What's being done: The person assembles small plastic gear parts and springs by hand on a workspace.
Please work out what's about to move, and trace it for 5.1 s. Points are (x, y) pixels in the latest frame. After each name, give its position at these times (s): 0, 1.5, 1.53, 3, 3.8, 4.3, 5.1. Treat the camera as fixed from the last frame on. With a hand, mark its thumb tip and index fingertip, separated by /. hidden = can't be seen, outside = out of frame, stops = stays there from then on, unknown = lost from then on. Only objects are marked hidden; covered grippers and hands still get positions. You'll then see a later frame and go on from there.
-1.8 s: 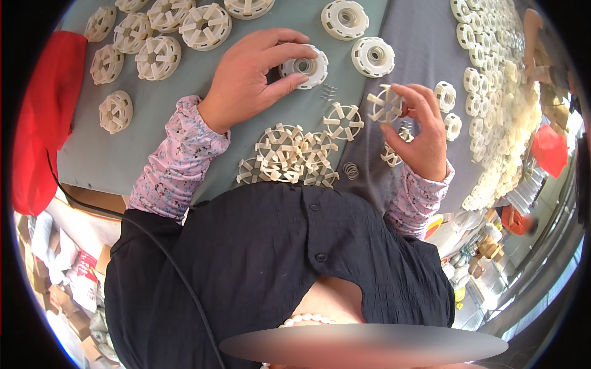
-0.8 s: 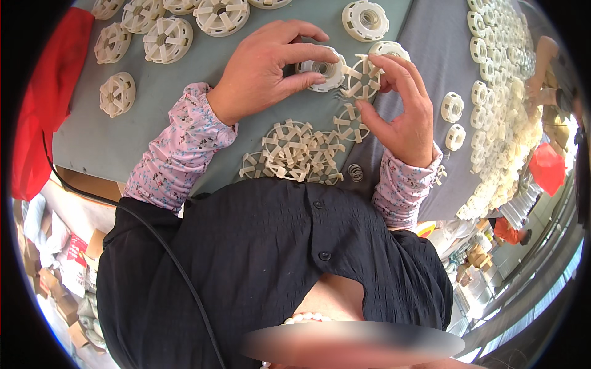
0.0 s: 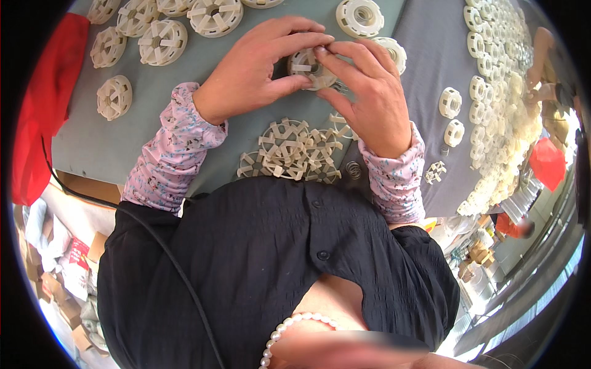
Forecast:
white round slotted base: (311, 67) outside stops
white round slotted base: (390, 55) (360, 66) (359, 66) (352, 60) outside outside outside
white round slotted base: (359, 17) (359, 17) (359, 17) (359, 17) (359, 17) (343, 38) (329, 54)
cream spoked plastic cap: (312, 67) (272, 13) stops
cream spoked plastic cap: hidden (416, 83) (417, 82) (357, 59) outside outside outside
cream spoked plastic cap: hidden hidden hidden hidden (396, 117) (404, 122) (378, 70)
left hand: (304, 78)/(331, 37) (336, 86)/(354, 48) (336, 84)/(355, 47) (330, 76)/(358, 35) (271, 17)/outside (338, 57)/(356, 17) (322, 66)/(333, 41)
right hand: (325, 89)/(320, 51) (394, 93)/(415, 68) (394, 92)/(416, 66) (339, 81)/(355, 48) (407, 106)/(412, 103) (390, 138)/(407, 101) (370, 90)/(391, 51)

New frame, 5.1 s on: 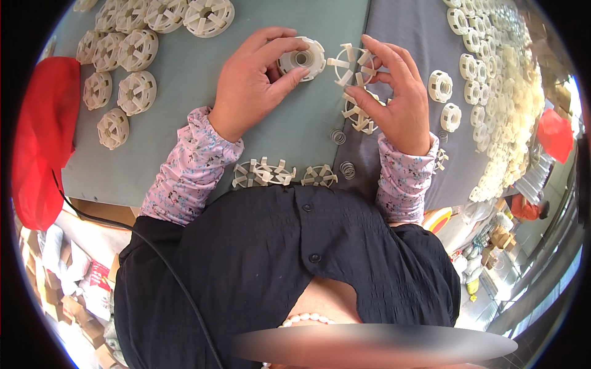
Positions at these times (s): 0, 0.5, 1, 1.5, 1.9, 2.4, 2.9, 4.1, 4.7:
white round slotted base: (301, 59) (295, 58) (303, 62) (233, 19) (203, 16) stops
white round slotted base: (440, 86) (440, 86) (440, 86) (435, 80) (317, 66) (313, 72) (313, 74) (248, 22) (248, 22)
white round slotted base: (451, 117) (451, 117) (451, 117) (451, 117) (451, 117) (451, 117) (451, 117) (322, 55) (305, 68)
cream spoked plastic cap: (353, 66) (314, 63) (302, 61) (234, 17) (202, 14) stops
cream spoked plastic cap: hidden hidden hidden (364, 126) (364, 126) (367, 125) (335, 78) (248, 20) (248, 20)
left hand: (298, 72)/(303, 46) (298, 78)/(296, 31) (297, 72)/(306, 31) (232, 25)/outside (305, 91)/(308, 30) (314, 89)/(325, 55) (301, 86)/(311, 47) (307, 89)/(309, 37) (302, 91)/(311, 43)
right hand: (349, 88)/(361, 44) (326, 80)/(319, 40) (308, 97)/(303, 50) (419, 80)/(441, 66) (340, 109)/(344, 62) (365, 144)/(373, 104) (347, 102)/(349, 56) (337, 75)/(336, 37) (350, 119)/(361, 78)

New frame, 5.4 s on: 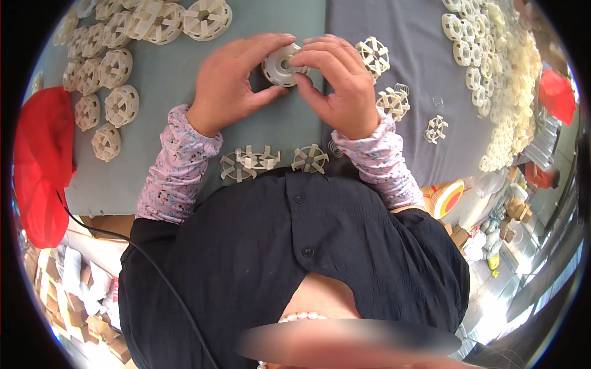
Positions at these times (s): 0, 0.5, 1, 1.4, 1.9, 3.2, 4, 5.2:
white round slotted base: (284, 65) (287, 64) (289, 60) (291, 59) (291, 58) (290, 58) (228, 19) (205, 7)
cream spoked plastic cap: (371, 57) (367, 58) (365, 60) (342, 48) (347, 44) (296, 58) (229, 17) (204, 6)
metal coil spring: (295, 65) (291, 65) (285, 58) (289, 57) (290, 59) (296, 58) hidden hidden
left hand: (279, 86)/(294, 40) (286, 85)/(296, 49) (285, 62)/(284, 49) (294, 61)/(288, 46) (284, 70)/(289, 48) (281, 64)/(283, 36) (234, 37)/(220, 0) (259, 65)/(264, 10)
right hand: (306, 72)/(301, 58) (364, 68)/(378, 34) (368, 70)/(380, 31) (339, 66)/(351, 29) (341, 64)/(358, 27) (307, 79)/(313, 42) (438, 66)/(469, 64) (335, 63)/(332, 14)

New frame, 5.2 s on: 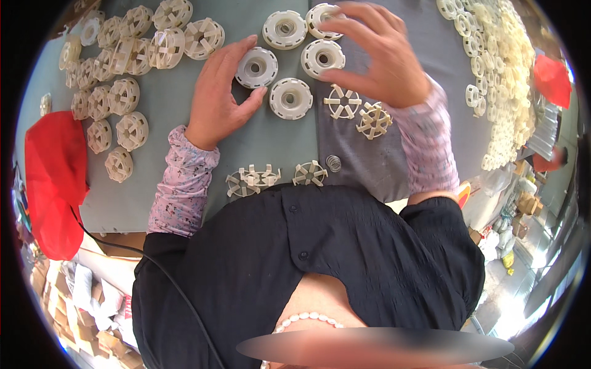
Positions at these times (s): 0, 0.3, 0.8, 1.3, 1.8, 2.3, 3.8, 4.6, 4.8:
white round slotted base: (256, 67) (244, 104) (227, 118) (220, 120) (227, 119) (182, 91) stops
cream spoked plastic cap: (343, 101) (348, 104) (275, 102) (238, 115) (231, 117) (183, 90) stops
cream spoked plastic cap: (374, 120) (374, 120) (374, 120) (374, 120) (374, 120) (377, 117) (311, 136) (264, 112) (265, 150)
cream spoked plastic cap: hidden hidden hidden hidden hidden (374, 119) (293, 118) (263, 94) (256, 100)
left hand: (258, 90)/(257, 39) (250, 123)/(253, 75) (253, 122)/(252, 100) (245, 121)/(240, 89) (244, 125)/(250, 89) (294, 122)/(292, 75) (283, 139)/(293, 112) (259, 102)/(262, 90) (250, 91)/(253, 80)
right hand: (327, 83)/(319, 38) (351, 122)/(349, 87) (300, 119)/(286, 76) (270, 129)/(259, 92) (262, 135)/(250, 100) (374, 138)/(383, 95) (305, 156)/(331, 108) (292, 125)/(283, 115) (297, 131)/(285, 126)

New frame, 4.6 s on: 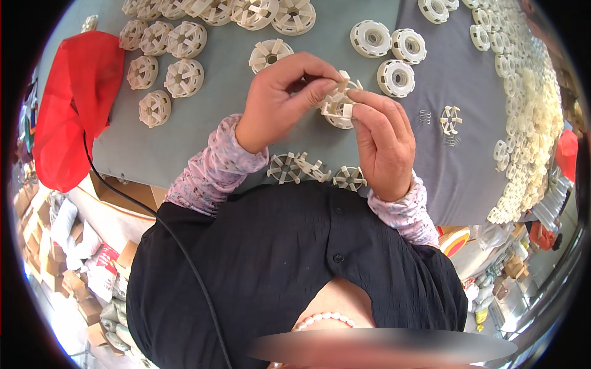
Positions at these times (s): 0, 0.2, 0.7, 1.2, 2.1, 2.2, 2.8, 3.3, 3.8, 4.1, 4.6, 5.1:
white round slotted base: (341, 109) (341, 109) (341, 109) (345, 109) (344, 106) (344, 105) (338, 135) stops
white round slotted base: (395, 78) (395, 78) (395, 78) (395, 78) (395, 78) (395, 78) (395, 78) (395, 78) (361, 85) (351, 87) stops
cream spoked plastic cap: (344, 106) (336, 141) (411, 132) (410, 129) (352, 109) (348, 106) (338, 135) stops
cream spoked plastic cap: (340, 89) (328, 93) (299, 73) (234, 82) stops
cream spoked plastic cap: (451, 120) (451, 120) (451, 120) (451, 120) (451, 120) (451, 120) (450, 121) (403, 136) (403, 130) (402, 129) (390, 102) (352, 89)
left hand: (331, 95)/(338, 85) (323, 82)/(330, 73) (342, 123)/(346, 89) (344, 125)/(356, 103) (338, 125)/(347, 74) (334, 120)/(346, 73) (322, 122)/(342, 89) (376, 100)/(390, 66) (355, 104)/(368, 68) (343, 100)/(357, 76) (352, 103)/(358, 77) (346, 97)/(364, 67)
right hand: (356, 126)/(352, 115) (360, 134)/(354, 126) (412, 136)/(425, 115) (403, 146)/(419, 115) (357, 126)/(358, 91) (356, 124)/(355, 89) (431, 119)/(445, 104) (385, 137)/(404, 119) (397, 149)/(409, 115) (399, 149)/(407, 112) (384, 123)/(397, 85) (350, 109)/(361, 72)

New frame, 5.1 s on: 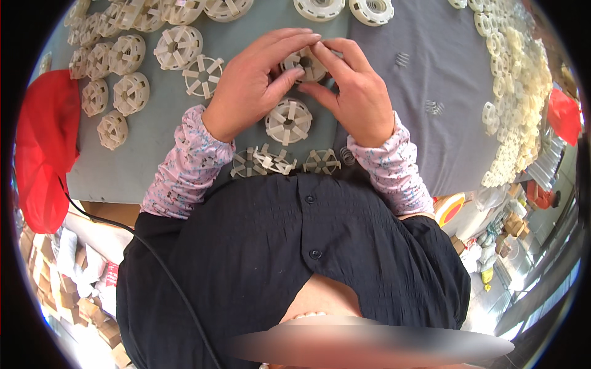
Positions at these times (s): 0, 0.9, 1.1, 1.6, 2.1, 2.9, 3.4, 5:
white round slotted base: (305, 62) (239, 27) stops
white round slotted base: (319, 5) (319, 29) (312, 53) (316, 52) (312, 54) (312, 52) (283, 49) outside
white round slotted base: (371, 8) (371, 8) (371, 8) (371, 8) (371, 8) (371, 8) (371, 8) (356, 83)
cream spoked plastic cap: (306, 62) (238, 25) stops
cream spoked plastic cap: (321, 161) (374, 114) (373, 115) (372, 113) (374, 109) (316, 52) (283, 48) outside
cream spoked plastic cap: (274, 161) (274, 161) (274, 161) (274, 161) (274, 161) (274, 161) (274, 161) (388, 114)
left hand: (299, 72)/(314, 35) (314, 45)/(327, 7) (310, 76)/(318, 31) (308, 61)/(313, 40) (312, 66)/(311, 37) (303, 67)/(293, 29) (283, 65)/(277, 27) (351, 100)/(369, 61)
right hand: (309, 84)/(314, 42) (367, 125)/(379, 88) (368, 133)/(374, 90) (372, 130)/(376, 91) (370, 127)/(379, 89) (325, 71)/(312, 31) (333, 105)/(329, 80) (378, 128)/(394, 97)

